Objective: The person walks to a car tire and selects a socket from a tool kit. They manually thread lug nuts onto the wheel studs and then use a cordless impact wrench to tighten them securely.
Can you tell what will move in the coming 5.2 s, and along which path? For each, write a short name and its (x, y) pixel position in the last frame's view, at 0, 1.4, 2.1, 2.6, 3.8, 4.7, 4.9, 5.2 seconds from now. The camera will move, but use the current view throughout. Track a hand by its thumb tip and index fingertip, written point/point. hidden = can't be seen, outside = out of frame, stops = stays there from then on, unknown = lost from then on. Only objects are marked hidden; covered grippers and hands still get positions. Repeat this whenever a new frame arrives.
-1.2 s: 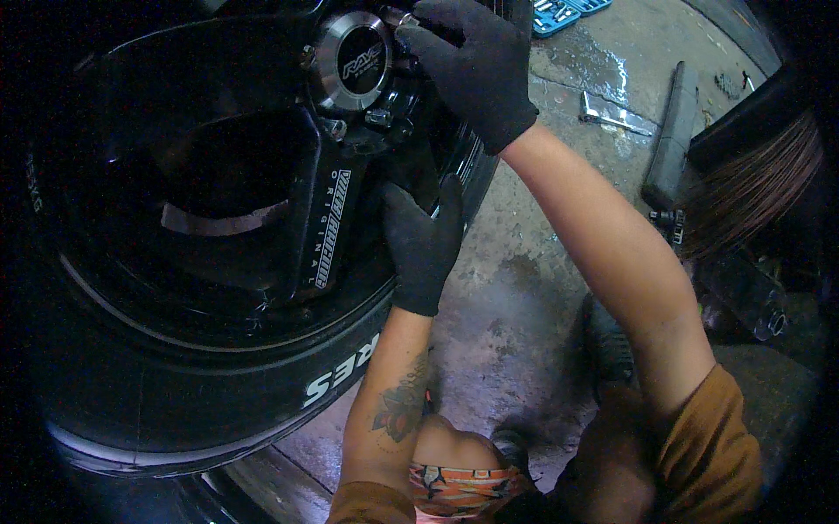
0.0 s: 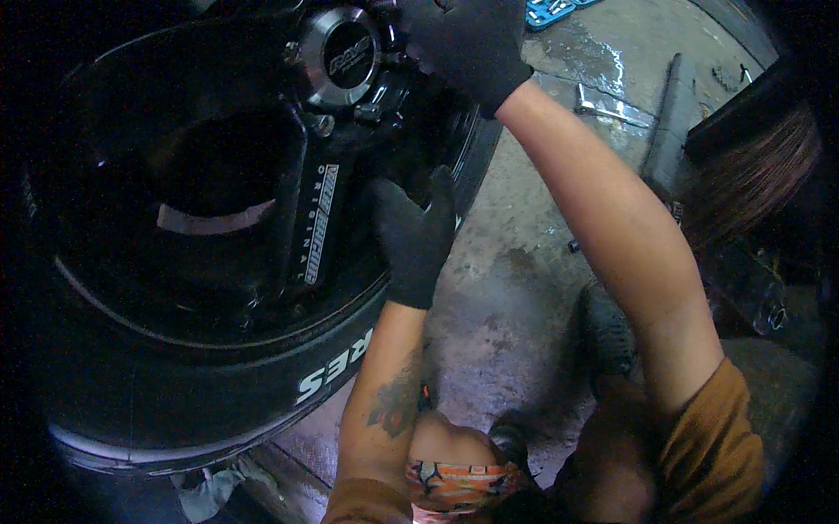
black deep socket: (574, 246) (574, 246) (574, 246) (574, 246) (550, 242) (542, 244) (542, 253) (561, 309)
cordless impact wrench: (425, 396) (425, 396) hidden hidden (500, 295) (513, 308) (514, 308) (540, 337)
left hand: (450, 169)/(390, 166) (442, 172)/(372, 167) (465, 155)/(404, 139) (450, 395)/(432, 364) (530, 350)/(541, 336) (535, 323)/(513, 262) (531, 329)/(519, 271) (534, 342)/(543, 300)
right hand: (403, 8)/(428, 16) (393, 1)/(404, 20) (571, 18)/outside (532, 200)/(532, 192) (549, 238)/(537, 208) (529, 246)/(520, 220) (530, 254)/(533, 244) (539, 293)/(541, 275)

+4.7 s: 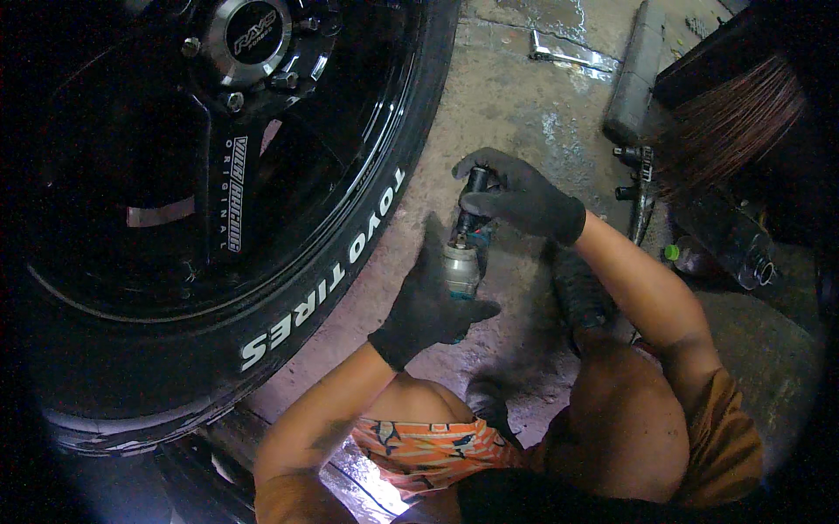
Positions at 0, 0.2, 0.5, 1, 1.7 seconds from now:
black deep socket: (472, 199) (475, 209) (514, 269) (523, 210) (505, 250)
cordless impact wrench: (460, 271) (463, 271) (496, 301) (484, 265) (482, 283)
left hand: (487, 286)/(453, 222) (484, 293)/(465, 230) (491, 306)/(496, 260) (487, 292)/(490, 235) (483, 305)/(491, 252)
right hand: (469, 202)/(459, 176) (472, 212)/(478, 200) (494, 252)/(496, 233) (529, 222)/(520, 214) (520, 253)/(510, 242)

